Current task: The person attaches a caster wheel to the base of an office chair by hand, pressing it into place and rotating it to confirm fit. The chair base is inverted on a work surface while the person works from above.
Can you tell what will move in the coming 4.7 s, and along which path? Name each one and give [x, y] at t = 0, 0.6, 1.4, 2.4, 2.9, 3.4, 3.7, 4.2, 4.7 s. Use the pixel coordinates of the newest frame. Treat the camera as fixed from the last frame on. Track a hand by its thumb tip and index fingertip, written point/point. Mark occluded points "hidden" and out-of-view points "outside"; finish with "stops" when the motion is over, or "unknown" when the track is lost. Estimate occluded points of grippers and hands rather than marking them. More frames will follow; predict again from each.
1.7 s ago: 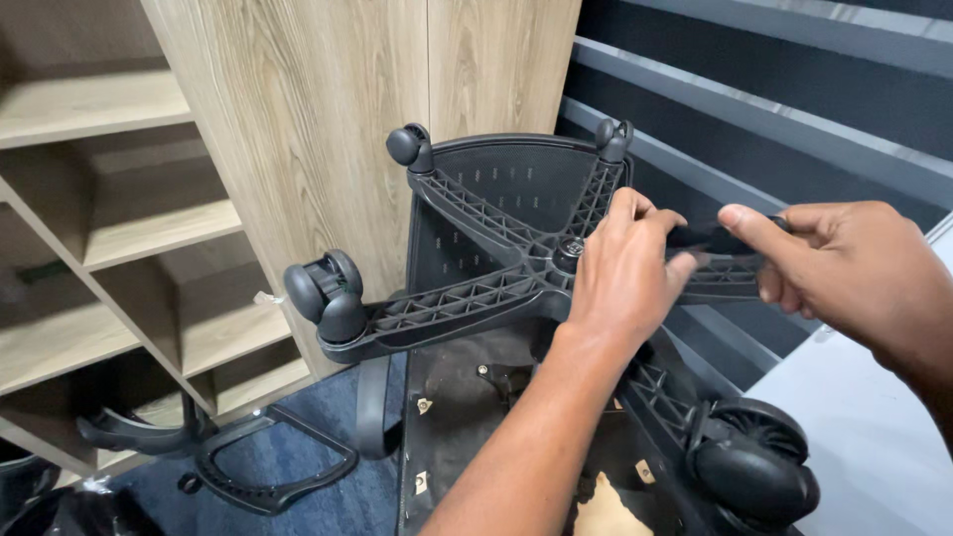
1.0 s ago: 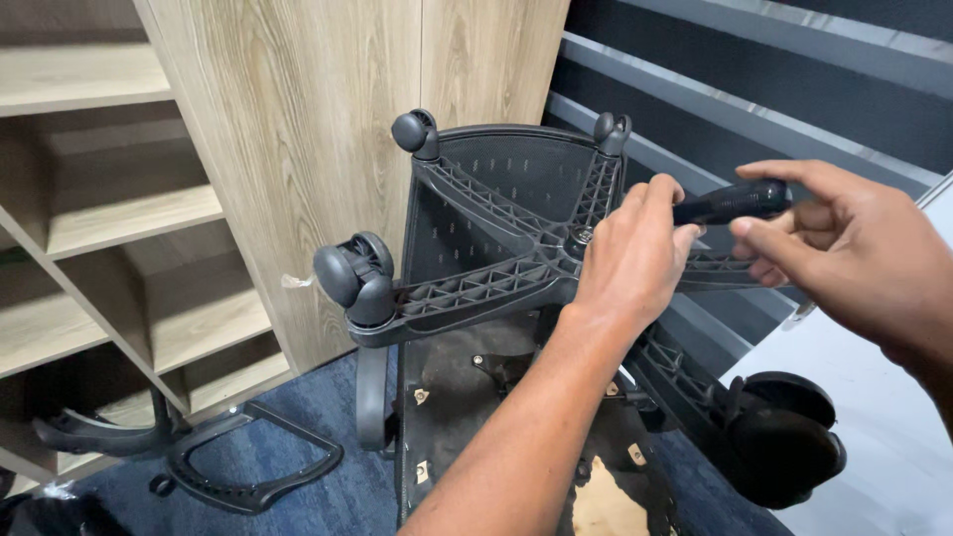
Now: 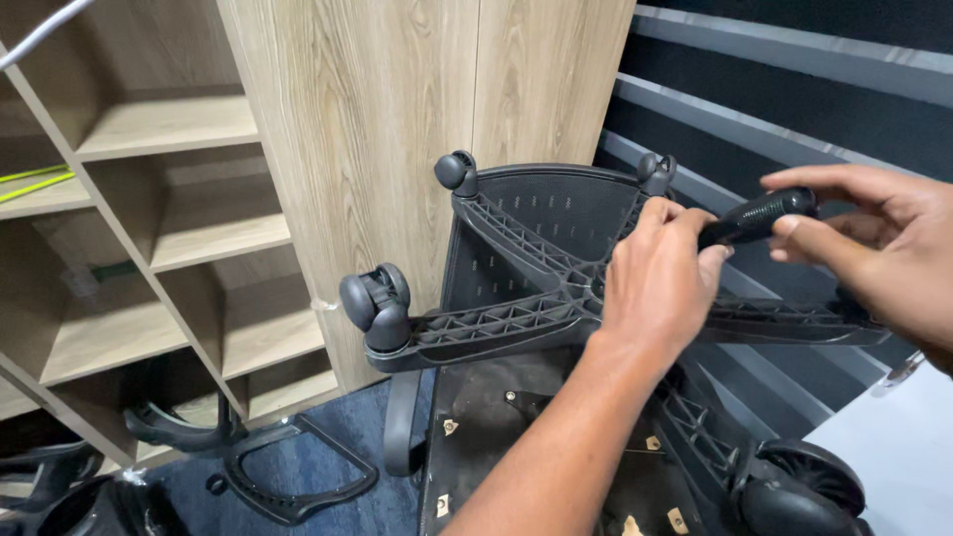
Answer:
black-handled screwdriver: [730, 226] [736, 222] [744, 218] [725, 216] [713, 218] [718, 225] [707, 220] [712, 210] [695, 190]
left hand: [727, 252]/[710, 221] [738, 248]/[715, 219] [742, 250]/[710, 215] [716, 243]/[696, 210] [705, 249]/[682, 215] [714, 255]/[691, 223] [705, 247]/[680, 213] [702, 253]/[690, 218] [688, 227]/[681, 196]
right hand: [775, 230]/[771, 191] [783, 210]/[786, 186] [782, 199]/[789, 181] [750, 199]/[752, 178] [734, 205]/[733, 177] [745, 207]/[749, 195] [727, 219]/[737, 198] [725, 214]/[725, 180] [717, 182]/[709, 148]

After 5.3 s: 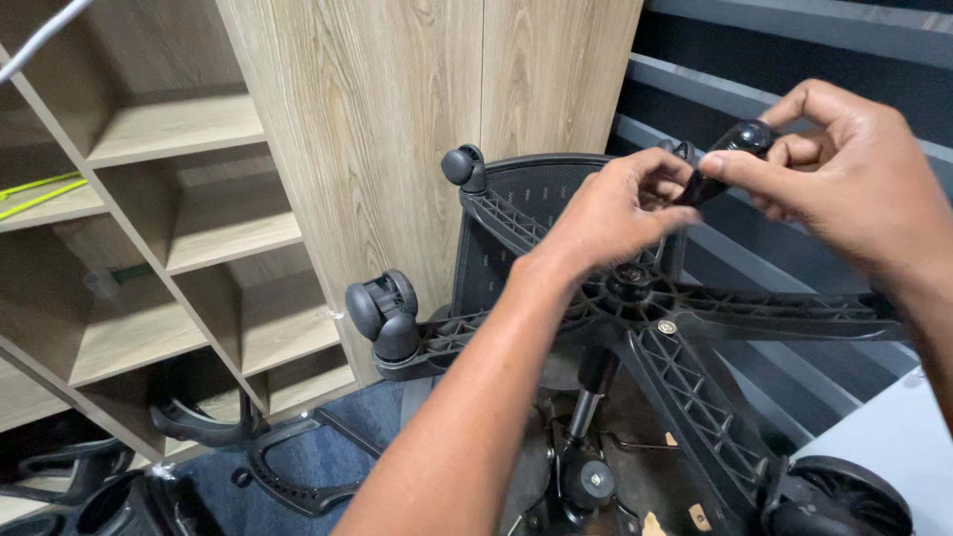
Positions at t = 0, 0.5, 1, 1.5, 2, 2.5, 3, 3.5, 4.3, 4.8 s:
black-handled screwdriver: [706, 179] [715, 182] [718, 179] [712, 180] [720, 189] [717, 178] [708, 173] [714, 178] [703, 202] [705, 196]
left hand: [708, 219]/[697, 184] [709, 223]/[698, 194] [705, 219]/[698, 199] [709, 225]/[692, 196] [706, 230]/[696, 201] [692, 216]/[691, 192] [696, 218]/[693, 193] [698, 220]/[690, 198] [700, 241]/[687, 210] [700, 240]/[678, 205]
right hand: [718, 162]/[744, 148] [743, 164]/[756, 154] [742, 147]/[771, 152] [733, 150]/[764, 139] [740, 167]/[760, 144] [751, 158]/[755, 126] [736, 152]/[736, 126] [742, 168]/[742, 122] [735, 179]/[754, 163] [733, 179]/[754, 158]

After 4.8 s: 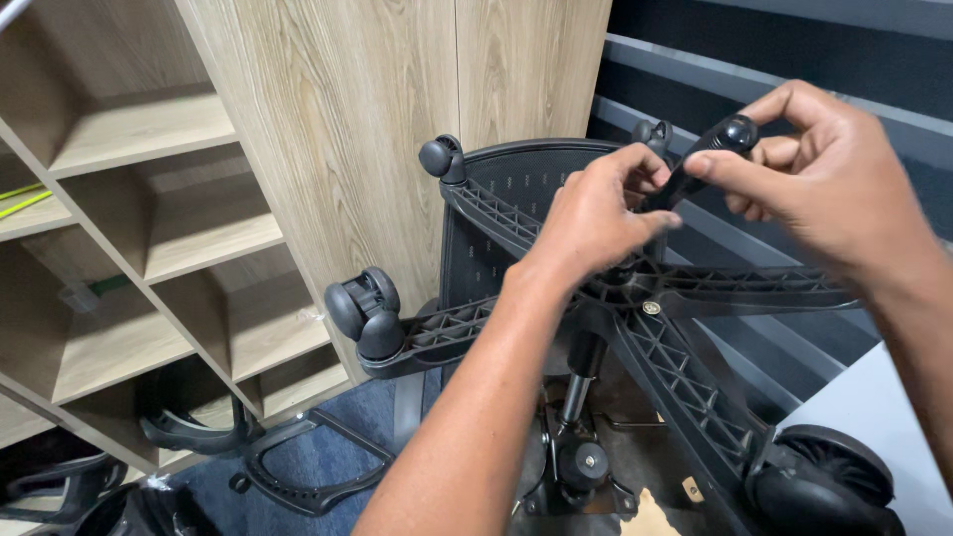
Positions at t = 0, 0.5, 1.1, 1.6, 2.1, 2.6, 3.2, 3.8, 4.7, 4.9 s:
black-handled screwdriver: [679, 182] [687, 176] [680, 193] [688, 193] [704, 177] [688, 234] [744, 257] [795, 290] hidden hidden
left hand: [677, 226]/[653, 192] [675, 219]/[674, 185] [678, 227]/[674, 191] [675, 228]/[676, 196] [679, 218]/[664, 166] [614, 282]/[606, 257] [648, 290]/[644, 267] [668, 357]/[651, 325] [563, 402]/[564, 385] [580, 416]/[580, 400]
right hand: [705, 164]/[725, 141] [713, 170]/[719, 148] [707, 167]/[730, 160] [709, 172]/[733, 169] [745, 145]/[738, 147] [732, 210]/[718, 205] [795, 217]/[791, 235] [821, 244]/[828, 269] [657, 423]/[652, 399] [655, 419]/[659, 396]

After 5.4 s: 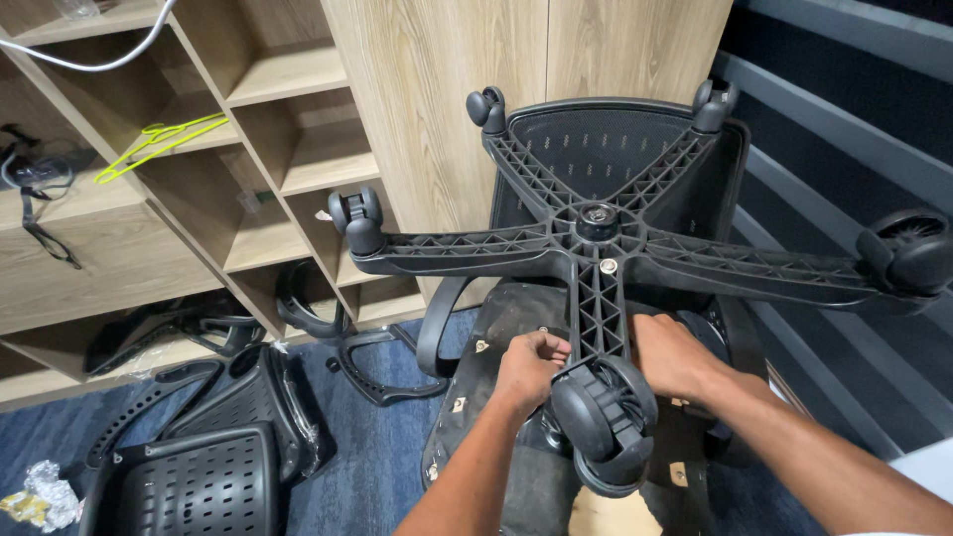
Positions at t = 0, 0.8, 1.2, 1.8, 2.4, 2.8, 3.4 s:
left hand: [560, 366]/[567, 351] [585, 367]/[574, 358] [588, 366]/[572, 343] [585, 357]/[573, 339] [584, 354]/[576, 345] [589, 360]/[581, 343] [574, 363]/[571, 345]
right hand: [618, 366]/[630, 351] [600, 360]/[609, 347] [601, 355]/[609, 337] [599, 345]/[606, 329] [591, 348]/[597, 333] [590, 350]/[599, 333] [584, 338]/[586, 325]

